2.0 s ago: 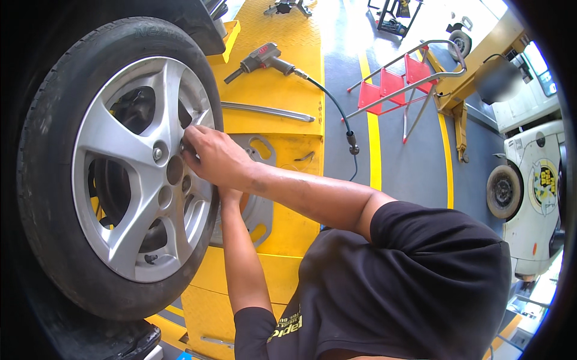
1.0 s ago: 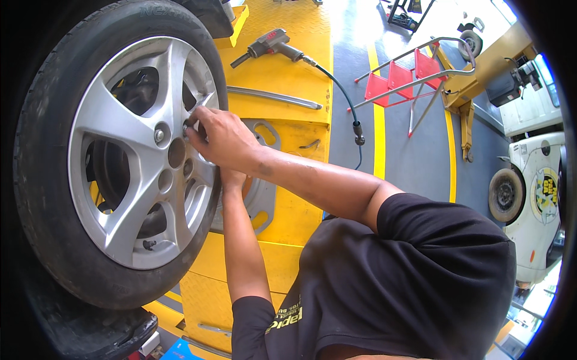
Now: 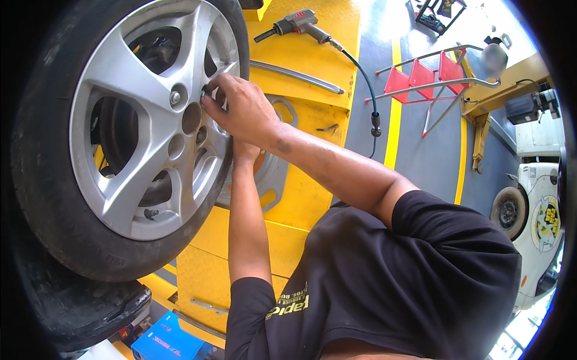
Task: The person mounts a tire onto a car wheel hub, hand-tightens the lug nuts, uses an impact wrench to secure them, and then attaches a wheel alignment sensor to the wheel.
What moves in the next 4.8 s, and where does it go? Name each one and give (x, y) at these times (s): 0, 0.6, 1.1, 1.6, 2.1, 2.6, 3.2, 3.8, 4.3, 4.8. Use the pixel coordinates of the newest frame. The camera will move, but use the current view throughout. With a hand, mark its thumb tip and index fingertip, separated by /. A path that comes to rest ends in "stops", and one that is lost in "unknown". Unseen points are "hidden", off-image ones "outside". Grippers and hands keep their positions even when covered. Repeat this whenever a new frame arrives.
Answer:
chrome lug nut: hidden hidden hidden hidden hidden hidden (263, 149) (207, 145) (174, 138) (176, 137)
left hand: (264, 121)/(252, 102) (260, 123)/(252, 108) (259, 122)/(252, 110) (256, 118)/(253, 109) (255, 120)/(250, 109) (239, 123)/(241, 115) (237, 138)/(251, 130) (221, 203)/(206, 188) (200, 200)/(194, 189) (201, 199)/(194, 184)
right hand: (207, 98)/(215, 91) (205, 101)/(214, 96) (202, 99)/(210, 100) (200, 100)/(207, 99) (204, 99)/(214, 98) (241, 117)/(245, 121) (277, 146)/(263, 138) (213, 153)/(200, 138) (174, 146)/(182, 135) (182, 141)/(186, 131)

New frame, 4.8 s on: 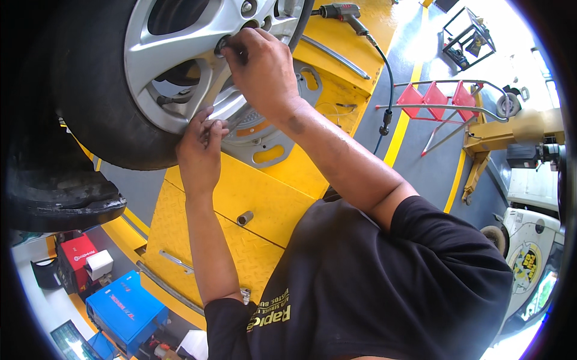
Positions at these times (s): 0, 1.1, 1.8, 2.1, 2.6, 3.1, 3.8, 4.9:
right hand: (227, 50)/(234, 45) (229, 40)/(237, 49) (225, 41)/(233, 52) (231, 42)/(237, 37) (230, 53)/(235, 42) (211, 52)/(219, 41) (213, 49)/(227, 49) (220, 43)/(228, 47)

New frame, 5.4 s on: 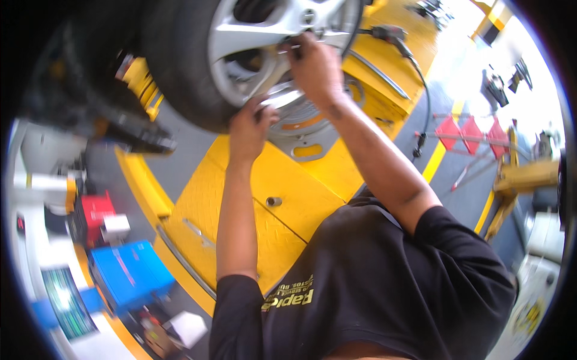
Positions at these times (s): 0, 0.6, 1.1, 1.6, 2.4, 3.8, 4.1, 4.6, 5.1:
gray and red pneumatic impact wrench: (390, 35) (390, 35) (390, 35) (390, 35) (392, 36) (482, 69) (477, 63) (472, 73) (459, 95)
black impact socket: (364, 31) (364, 31) (364, 31) (364, 31) (362, 36) (391, 49) (398, 49) stops
gray steel deep socket: (274, 202) (274, 202) (274, 202) (268, 206) (384, 51) (390, 52) (437, 45) (444, 49) (425, 59)
left hand: (269, 108)/(269, 98) (279, 97)/(275, 84) (233, 246)/(225, 244) (272, 196)/(258, 197) (380, 60)/(375, 53) (390, 56)/(378, 50) (426, 57)/(422, 62) (403, 31)/(410, 45) (376, 38)/(384, 52)
right hand: (286, 45)/(293, 46) (309, 34)/(295, 30) (335, 61)/(333, 64) (388, 78)/(387, 81) (392, 47)/(393, 52) (480, 91)/(475, 87) (476, 88)/(471, 81) (478, 88)/(460, 78) (465, 97)/(444, 98)

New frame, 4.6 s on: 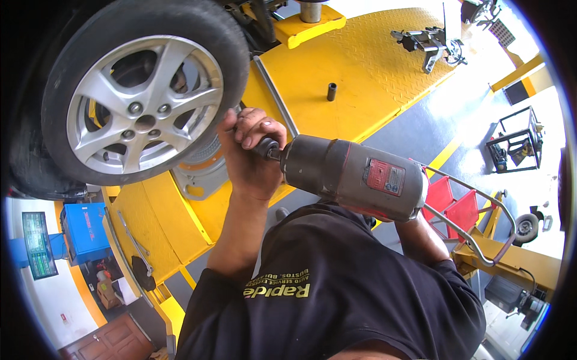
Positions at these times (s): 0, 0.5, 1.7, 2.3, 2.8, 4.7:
gray and red pneumatic impact wrench: (356, 176) (273, 220) (187, 186) (172, 188) (181, 181) (181, 189)
gray steel deep socket: (266, 147) (182, 183) (163, 136) (153, 142) stops
left hand: (231, 109)/(236, 131) (153, 152)/(158, 168) (164, 129)/(181, 127) (177, 209)/(155, 170) (137, 197)/(142, 183) (147, 168)/(157, 160)
right hand: (385, 190)/(355, 168) (329, 206)/(289, 199) (207, 193)/(201, 163) (204, 186)/(200, 162) (203, 184)/(201, 161) (206, 191)/(202, 170)

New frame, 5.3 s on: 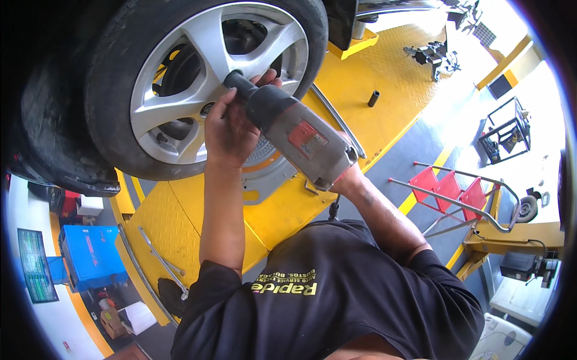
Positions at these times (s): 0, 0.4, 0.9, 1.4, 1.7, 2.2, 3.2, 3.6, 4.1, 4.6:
gray and red pneumatic impact wrench: (302, 137) (286, 143) (293, 134) (277, 178) (267, 172) (257, 170) (241, 170) (296, 170) (293, 151) (292, 148)
gray steel deep socket: (238, 83) (242, 87) (245, 87) (220, 116) (213, 113) (215, 112) (212, 113) (257, 110) (256, 95) (257, 97)
left hand: (228, 85)/(257, 73) (235, 74)/(251, 80) (243, 70)/(250, 79) (228, 111)/(242, 114) (207, 115)/(230, 106) (206, 108)/(224, 107) (202, 108)/(220, 109) (253, 111)/(273, 112) (252, 94)/(264, 98) (251, 88)/(264, 93)
right hand: (300, 168)/(299, 136) (294, 166)/(293, 132) (289, 162)/(287, 125) (285, 194)/(281, 162) (274, 191)/(269, 158) (269, 182)/(267, 155) (262, 182)/(261, 153) (300, 188)/(299, 160) (299, 170)/(300, 145) (301, 160)/(301, 136)

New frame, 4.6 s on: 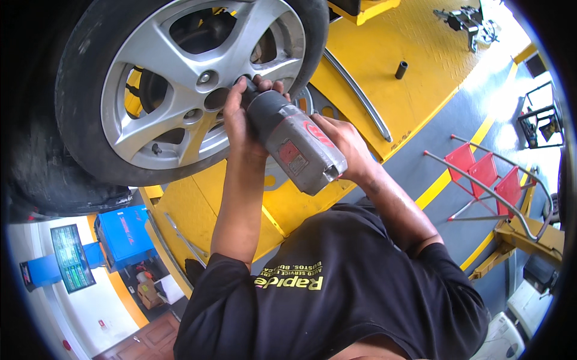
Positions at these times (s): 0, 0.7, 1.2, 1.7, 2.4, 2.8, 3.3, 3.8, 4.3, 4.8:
gray and red pneumatic impact wrench: (296, 142) (299, 175) (278, 167) (276, 163) (255, 168) (252, 168) (287, 133) (276, 142) (313, 156) (301, 132)
gray steel deep socket: (249, 88) (242, 118) (233, 117) (236, 115) (201, 117) (200, 117) (217, 82) (217, 83) (243, 95) (252, 87)
left hand: (241, 79)/(257, 81) (250, 111)/(261, 119) (231, 110)/(240, 111) (227, 109)/(237, 111) (192, 115)/(213, 106) (190, 117)/(214, 105) (209, 87)/(236, 74) (205, 80)/(229, 77) (235, 99)/(266, 92) (243, 81)/(263, 79)
right hand: (308, 155)/(307, 126) (310, 179)/(304, 154) (293, 172)/(286, 147) (296, 159)/(296, 146) (274, 173)/(264, 147) (284, 167)/(275, 146) (301, 165)/(291, 122) (296, 156)/(293, 124) (316, 178)/(311, 138) (310, 159)/(303, 119)

